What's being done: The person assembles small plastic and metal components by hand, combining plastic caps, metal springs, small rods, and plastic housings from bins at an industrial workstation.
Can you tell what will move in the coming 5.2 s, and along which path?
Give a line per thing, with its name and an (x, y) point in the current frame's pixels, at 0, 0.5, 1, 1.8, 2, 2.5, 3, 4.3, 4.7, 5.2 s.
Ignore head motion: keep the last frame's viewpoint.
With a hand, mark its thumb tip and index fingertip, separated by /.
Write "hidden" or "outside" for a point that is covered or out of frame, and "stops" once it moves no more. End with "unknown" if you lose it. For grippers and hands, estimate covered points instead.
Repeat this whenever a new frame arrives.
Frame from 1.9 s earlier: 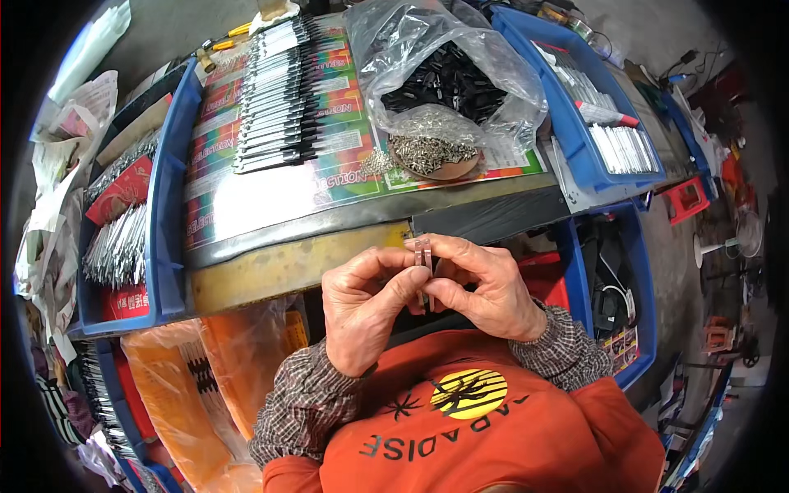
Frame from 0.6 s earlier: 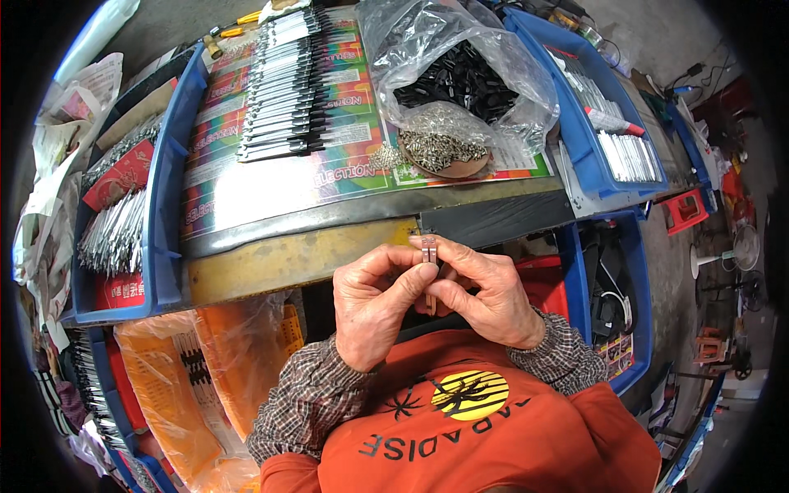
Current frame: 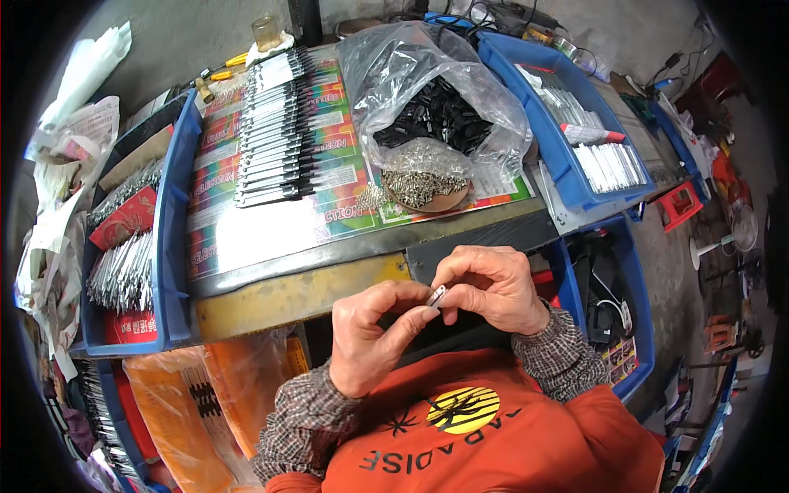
pair of silver metal strips: (435, 297) (414, 287) (392, 280) (394, 286) (404, 292) (414, 312) (419, 318) hidden hidden hidden
black plastic end cap: hidden hidden hidden (477, 167) (464, 230) (439, 289) (434, 304) (435, 331) (436, 332) (435, 325)
left hand: (432, 312)/(430, 303) (414, 293)/(411, 279) (386, 290)/(386, 276) (390, 294)/(388, 282) (401, 299)/(400, 287) (412, 318)/(413, 303) (412, 324)/(414, 312) (419, 344)/(418, 331) (419, 344)/(419, 331) (417, 337)/(417, 324)
right hand: (442, 295)/(434, 286) (450, 241)/(446, 234) (466, 128)/(463, 126) (465, 178)/(462, 158) (461, 243)/(454, 218) (442, 296)/(432, 279) (438, 307)/(429, 298) (435, 338)/(429, 324) (434, 337)/(431, 327) (434, 332)/(429, 319)

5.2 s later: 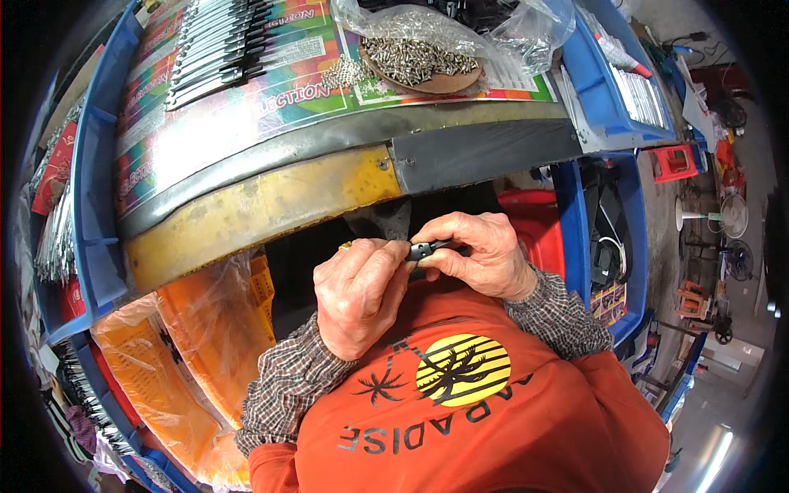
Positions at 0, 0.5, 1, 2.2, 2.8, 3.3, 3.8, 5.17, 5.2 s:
black plastic end cap: (425, 249) (409, 212) (377, 204) (400, 218) (398, 229) (402, 217) (407, 206) (397, 198) (396, 198)
left hand: (401, 263)/(403, 249) (375, 234)/(382, 217) (350, 224)/(350, 206) (373, 241)/(371, 224) (382, 244)/(384, 226) (378, 240)/(385, 219) (390, 230)/(398, 207) (367, 222)/(368, 203) (368, 223)/(367, 203)
right hand: (424, 258)/(419, 242) (475, 125)/(477, 101) (449, 111)/(459, 76) (426, 186)/(431, 175) (408, 222)/(414, 204) (414, 245)/(406, 218) (419, 203)/(417, 189) (455, 109)/(461, 98) (456, 111)/(461, 102)

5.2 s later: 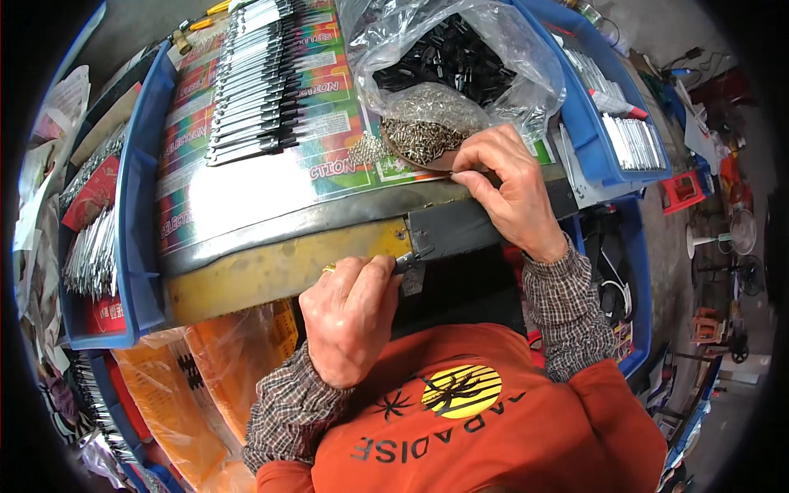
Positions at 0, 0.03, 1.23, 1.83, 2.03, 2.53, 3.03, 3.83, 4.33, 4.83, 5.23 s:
black plastic end cap: (411, 259) (410, 259) (417, 281) (408, 274) (405, 272) (420, 271) (418, 274) (412, 270) (375, 225) (258, 83) (267, 42)
left hand: (385, 278)/(386, 263) (386, 279)/(386, 264) (405, 299)/(404, 281) (392, 289)/(396, 272) (387, 284)/(391, 270) (398, 286)/(396, 272) (402, 289)/(401, 275) (404, 284)/(405, 267) (358, 245)/(354, 233) (248, 95)/(242, 83) (250, 49)/(255, 40)
right hand: (461, 177)/(466, 167) (461, 180)/(466, 171) (428, 283)/(434, 271) (435, 295)/(421, 275) (427, 283)/(418, 264) (421, 283)/(409, 257) (428, 268)/(408, 259) (418, 263)/(408, 257) (439, 234)/(437, 205) (429, 226)/(430, 210) (431, 242)/(429, 224)

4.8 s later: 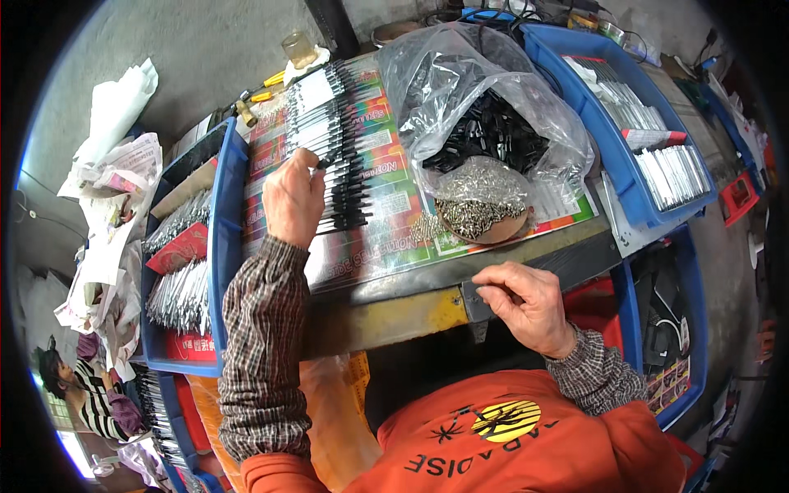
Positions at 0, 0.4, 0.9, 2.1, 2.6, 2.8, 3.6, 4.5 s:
black plastic end cap: (325, 163) (328, 117) hidden hidden hidden hidden hidden hidden
left hand: (319, 173)/(311, 163) (313, 124)/(316, 116) (317, 111)/(323, 104) (277, 131)/(279, 127) (196, 264)/(194, 261) (202, 273)/(199, 269) (183, 265)/(184, 261) (177, 268)/(173, 266)
right hand: (481, 290)/(482, 277) (483, 304)/(481, 289) (481, 314)/(478, 293) (490, 293)/(489, 284) (492, 280)/(490, 273) (491, 277)/(489, 269) (498, 283)/(496, 277) (658, 162)/(660, 157)

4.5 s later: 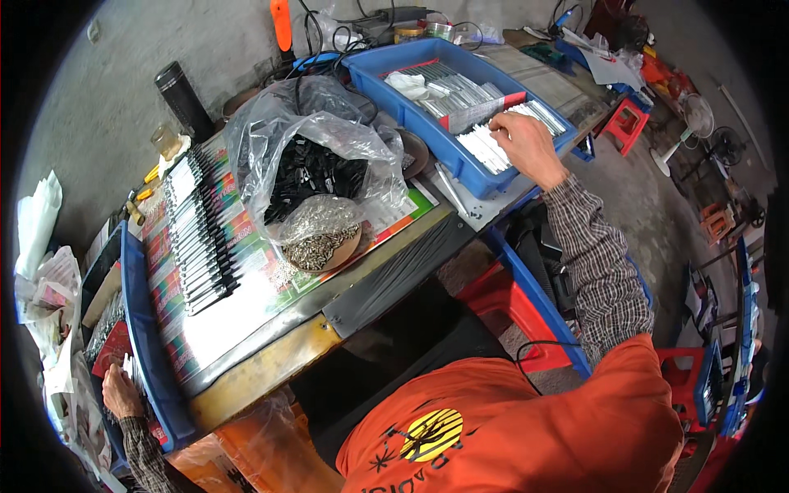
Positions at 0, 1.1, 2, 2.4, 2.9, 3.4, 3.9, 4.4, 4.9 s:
silver metal strip: (127, 367) (161, 353) (335, 355) (333, 351) (328, 347) (341, 368) (350, 343) (332, 341) (316, 339)
silver metal strip: hidden hidden (353, 351) (343, 346) (338, 342) (347, 368) (355, 343) (337, 343) (320, 341)
left hand: (119, 372)/(116, 371) (174, 369)/(166, 361) (335, 359)/(335, 346) (337, 360)/(338, 348) (330, 357)/(337, 347) (337, 359)/(343, 352) (358, 353)/(345, 344) (335, 349)/(326, 344) (315, 348)/(307, 344)
right hand: (494, 130)/(496, 124) (489, 132)/(491, 126) (358, 365)/(323, 323) (353, 372)/(318, 332) (351, 368)/(316, 327) (350, 354)/(325, 330) (357, 345)/(345, 334) (348, 214)/(348, 208) (336, 176)/(355, 168)

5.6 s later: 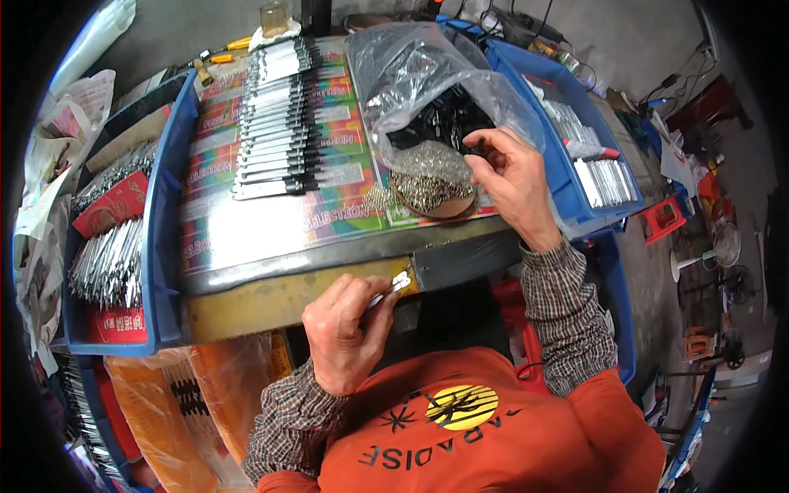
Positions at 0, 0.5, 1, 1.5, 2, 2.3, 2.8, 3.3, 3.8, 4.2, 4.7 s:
silver metal strip: (392, 285) (415, 306) (415, 313) (412, 323) hidden hidden hidden hidden hidden hidden hidden
silver metal strip: (396, 288) (418, 310) (419, 316) (415, 325) hidden hidden hidden hidden hidden hidden hidden
black plastic end cap: (478, 150) (454, 277) (441, 294) (427, 309) (427, 325) (430, 333) (433, 335) (433, 318) (402, 293) stops
left hand: (385, 296)/(383, 289) (407, 318)/(407, 307) (406, 324)/(408, 312) (407, 328)/(407, 319) (411, 338)/(409, 329) (415, 347)/(412, 338) (414, 345)/(415, 334) (414, 329)/(415, 318) (382, 311)/(380, 299) stops
right hand: (469, 160)/(468, 142) (448, 289)/(438, 270) (439, 298)/(432, 282) (427, 304)/(420, 299) (430, 327)/(423, 320) (432, 340)/(423, 326) (434, 342)/(427, 329) (432, 326)/(427, 304) (455, 216)/(460, 194) (448, 218)/(451, 196) (452, 214)/(456, 204)

